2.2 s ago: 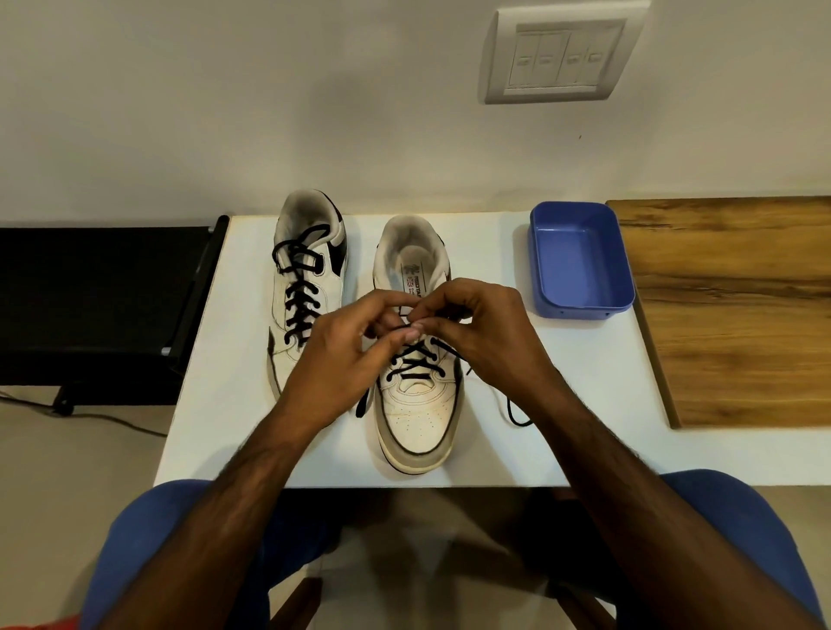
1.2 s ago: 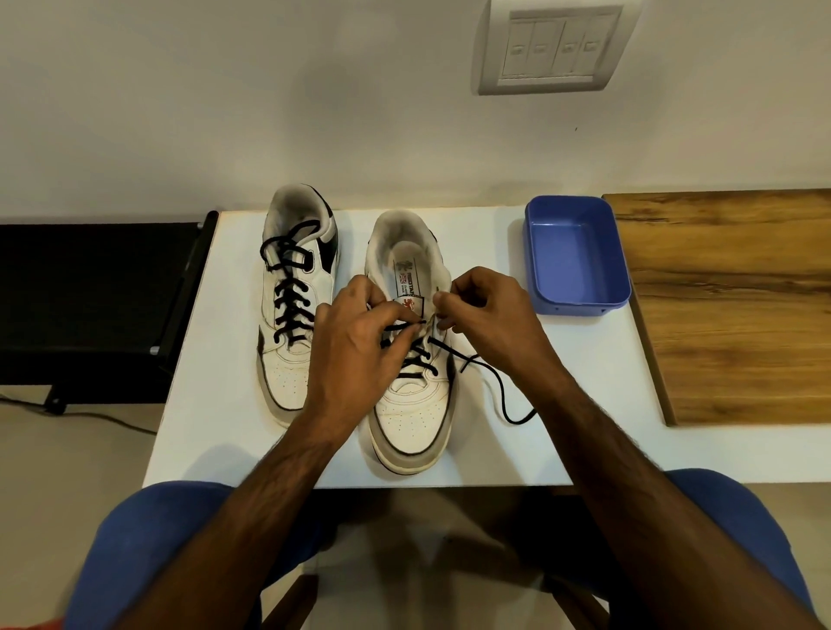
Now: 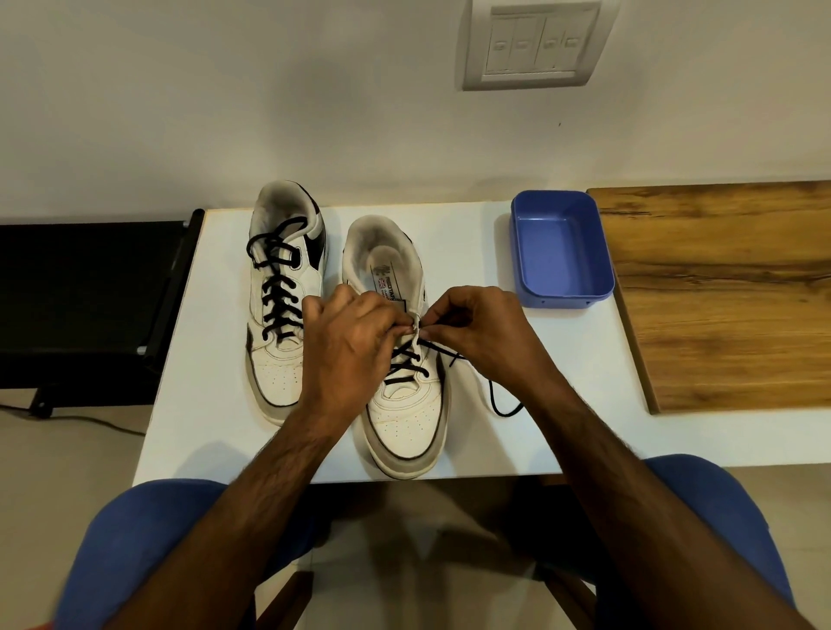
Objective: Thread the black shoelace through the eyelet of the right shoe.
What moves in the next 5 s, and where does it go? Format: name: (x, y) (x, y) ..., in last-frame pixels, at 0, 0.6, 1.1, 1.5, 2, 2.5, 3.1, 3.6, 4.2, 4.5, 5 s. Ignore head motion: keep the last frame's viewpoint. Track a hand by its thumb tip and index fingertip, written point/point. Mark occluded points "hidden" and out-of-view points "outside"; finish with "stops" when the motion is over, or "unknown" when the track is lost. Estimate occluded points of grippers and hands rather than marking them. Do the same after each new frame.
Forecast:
black shoelace: (409, 355) (406, 356) (404, 354) (397, 352) (399, 352) (396, 351) (396, 351) (397, 351) (398, 351) (402, 350) (436, 346)
left hand: (398, 321)/(401, 317) (400, 324)/(401, 310) (382, 317)/(417, 293) (364, 294)/(391, 263) (372, 295)/(400, 264) (371, 296)/(400, 266) (370, 297)/(400, 269) (371, 297)/(400, 272) (371, 296)/(403, 267) (367, 303)/(407, 268) (428, 358)/(424, 342)
right hand: (420, 335)/(425, 326) (418, 331)/(424, 324) (448, 296)/(452, 298) (416, 330)/(420, 316) (462, 277)/(461, 274) (422, 328)/(428, 325) (420, 326)/(426, 324) (426, 297)/(434, 300) (424, 304)/(434, 300) (453, 288)/(432, 286) (484, 297)/(482, 261)

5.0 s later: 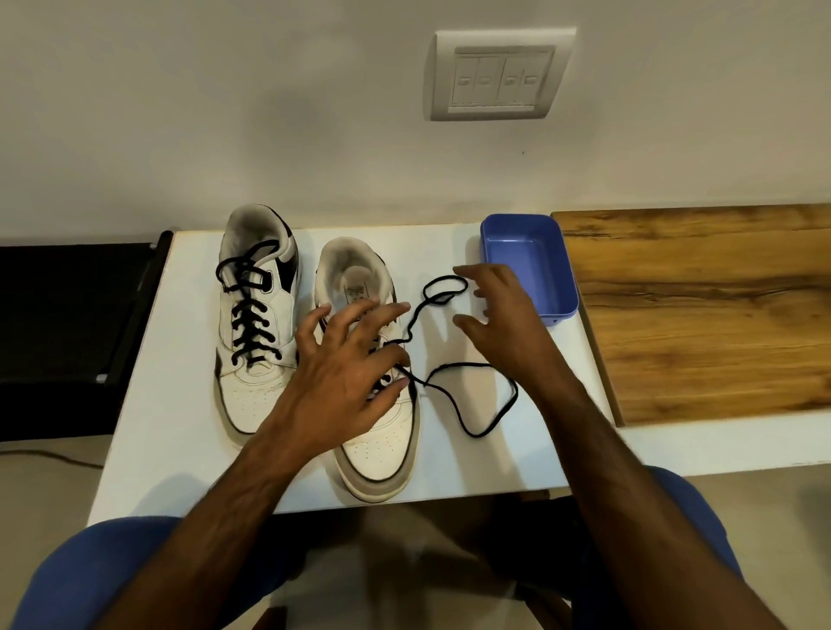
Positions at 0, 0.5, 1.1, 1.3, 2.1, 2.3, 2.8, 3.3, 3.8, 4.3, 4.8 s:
black shoelace: (409, 368) (381, 368) (357, 375) (355, 376) (356, 375) (356, 375) (359, 371) stops
left hand: (401, 379)/(398, 363) (329, 309)/(333, 292) (328, 317)/(332, 305) (327, 317)/(331, 306) (326, 359)/(314, 337) (338, 363)/(328, 360) (303, 330)/(294, 341) (335, 361)/(328, 355) (335, 354)/(316, 335) (280, 316)/(282, 326) (345, 363)/(329, 354)
right hand: (455, 318)/(453, 283) (439, 363)/(437, 359) (362, 349)/(359, 342) (355, 352)/(353, 344) (355, 348)/(346, 341) (353, 349)/(343, 343) (384, 321)/(361, 294) (386, 325)/(367, 297) stops

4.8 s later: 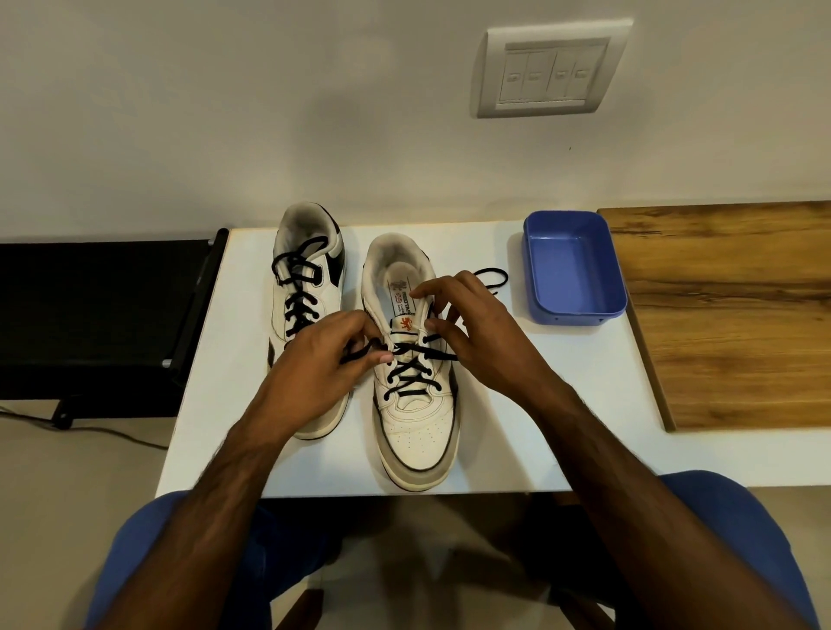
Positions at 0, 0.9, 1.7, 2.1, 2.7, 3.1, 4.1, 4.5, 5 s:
white sneaker with black trim: (409, 365) (410, 365) (409, 365) (421, 379) stops
black shoelace: (409, 362) (409, 363) (408, 364) (420, 377) (409, 376) (414, 365) (418, 374) (422, 378) (427, 378)
left hand: (391, 355)/(376, 346) (362, 323)/(357, 329) (382, 352)/(372, 345) (382, 347)/(373, 349) (376, 322)/(383, 304) (379, 332)/(387, 307) (341, 284)/(361, 259) (418, 325)/(422, 318) (424, 335)/(436, 326)
right hand: (429, 321)/(416, 294) (430, 320)/(414, 294) (435, 343)/(425, 333) (456, 325)/(448, 324) (386, 328)/(383, 297) (424, 310)/(420, 301) (433, 302)/(460, 314) (455, 317)/(460, 323) (458, 318)/(460, 322)

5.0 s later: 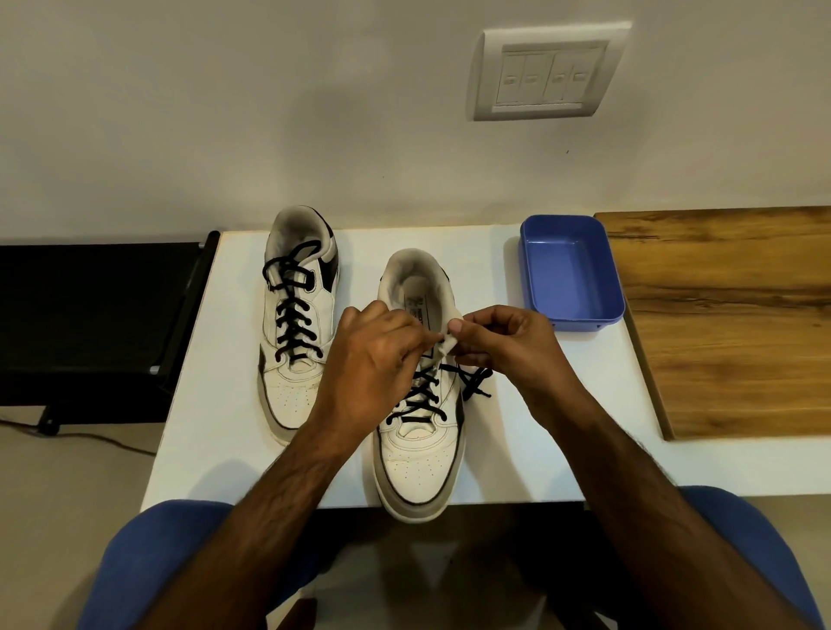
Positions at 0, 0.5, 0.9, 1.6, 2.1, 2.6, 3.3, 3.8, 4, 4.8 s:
left hand: (419, 342)/(431, 333) (418, 341)/(422, 326) (419, 340)/(433, 311) (440, 351)/(448, 315) (398, 323)/(442, 308) (395, 327)/(440, 305) (393, 324)/(439, 306) (393, 325)/(438, 310) (393, 327)/(439, 310) (401, 329)/(439, 311)
right hand: (454, 325)/(456, 329) (446, 350)/(457, 332) (448, 347)/(451, 334) (500, 309)/(498, 313) (447, 346)/(450, 342) (462, 321)/(464, 315) (472, 311)/(477, 304) (510, 286)/(508, 283) (462, 321)/(471, 307) (471, 315)/(473, 304)

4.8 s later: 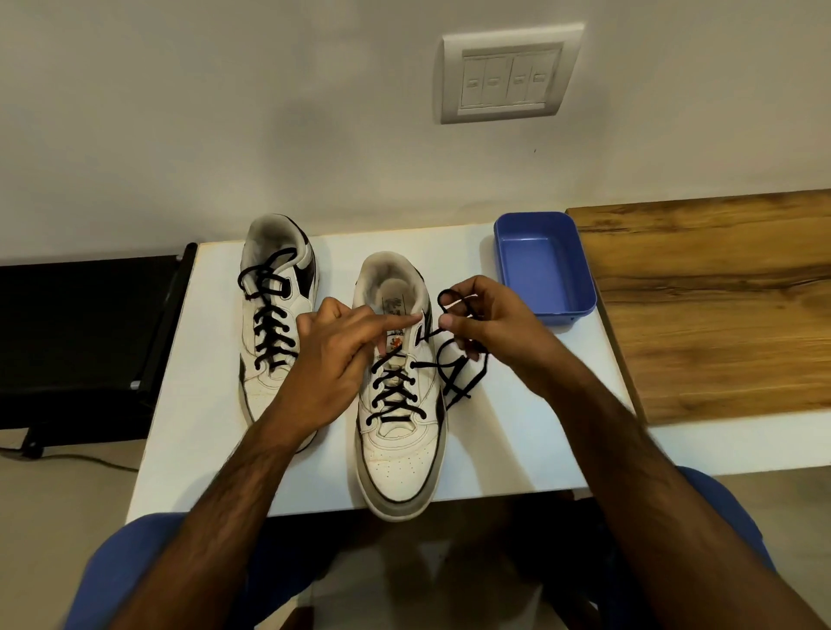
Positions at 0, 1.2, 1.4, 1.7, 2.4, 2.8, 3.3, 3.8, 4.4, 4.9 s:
black shoelace: (403, 378) (404, 377) (404, 381) (404, 377) (392, 382) stops
left hand: (376, 331)/(413, 312) (371, 325)/(392, 313) (371, 325)/(392, 313) (376, 333)/(392, 315) (352, 333)/(339, 304) (351, 334)/(339, 309) (362, 360)/(344, 329) (362, 351)/(346, 337) (358, 352)/(346, 346) (362, 360)/(359, 317)
right hand: (445, 314)/(447, 303) (496, 365)/(488, 357) (508, 322)/(498, 312) (535, 262)/(522, 250) (389, 333)/(385, 332) (377, 335)/(374, 331) (378, 334)/(370, 334) (380, 333)/(386, 315) (376, 336)/(377, 320) (377, 336)/(378, 336)

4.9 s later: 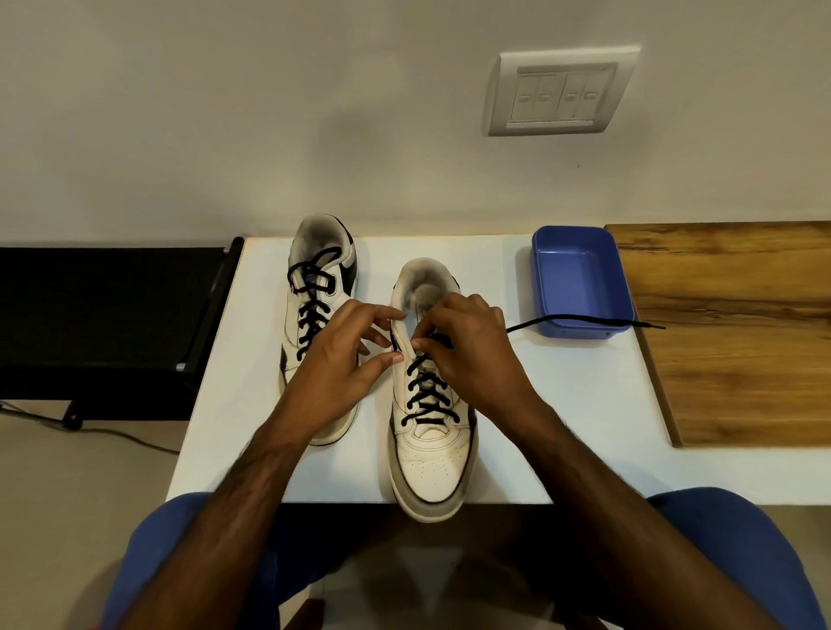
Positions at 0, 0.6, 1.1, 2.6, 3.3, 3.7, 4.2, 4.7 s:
left hand: (401, 359)/(401, 317) (403, 360)/(389, 328) (401, 349)/(388, 352) (402, 359)/(388, 350) (385, 331)/(372, 330) (382, 338)/(374, 355) (402, 355)/(388, 345) (368, 322)/(363, 338)
right hand: (417, 337)/(417, 337) (415, 338)/(414, 342) (417, 340)/(415, 341) (456, 315)/(435, 320) stops

